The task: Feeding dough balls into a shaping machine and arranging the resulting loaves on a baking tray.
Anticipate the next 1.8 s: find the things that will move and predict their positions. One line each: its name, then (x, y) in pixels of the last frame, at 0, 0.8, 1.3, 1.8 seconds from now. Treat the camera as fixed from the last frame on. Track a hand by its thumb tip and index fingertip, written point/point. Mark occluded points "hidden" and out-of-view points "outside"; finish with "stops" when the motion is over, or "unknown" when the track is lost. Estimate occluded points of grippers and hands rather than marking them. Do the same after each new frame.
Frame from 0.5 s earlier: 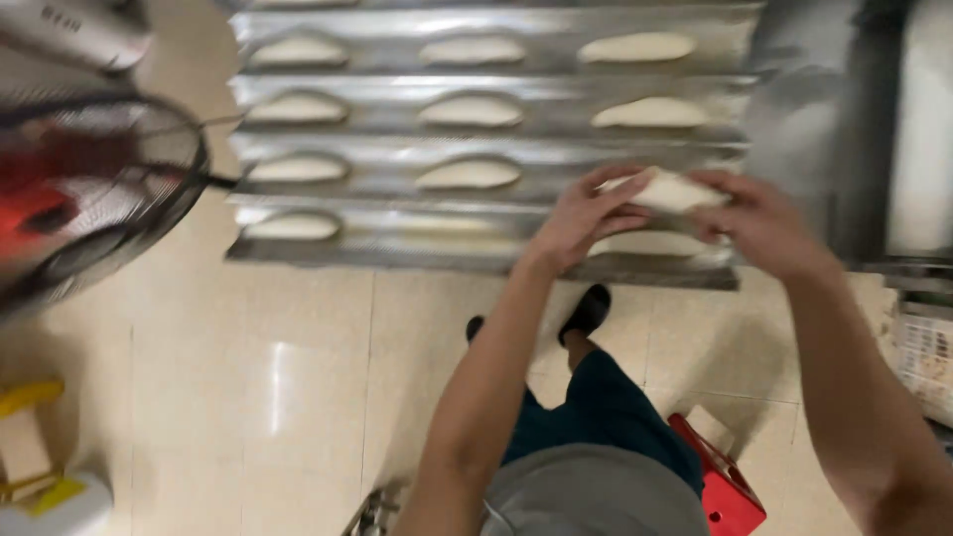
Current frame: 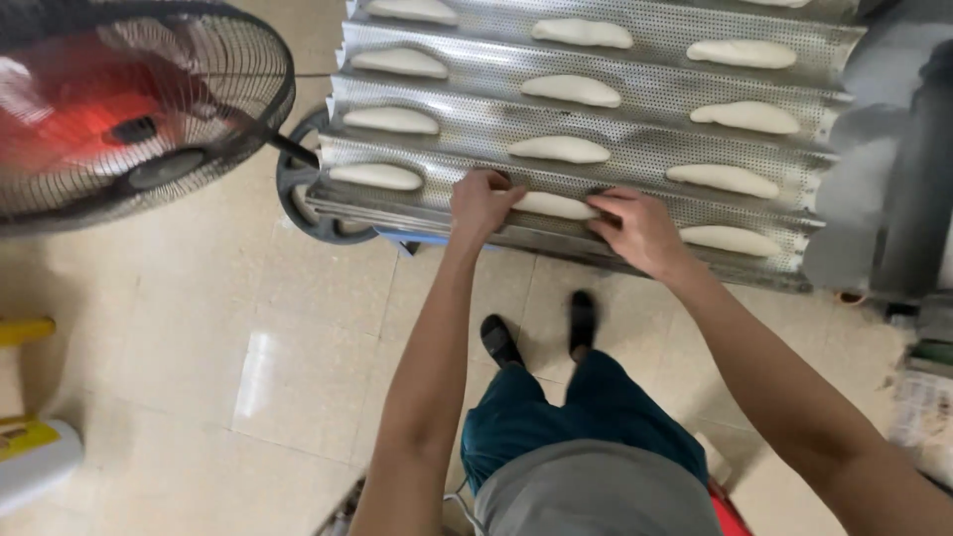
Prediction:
left hand: (526, 192)/(509, 189) outside outside outside
right hand: (587, 223)/(585, 200) outside outside outside

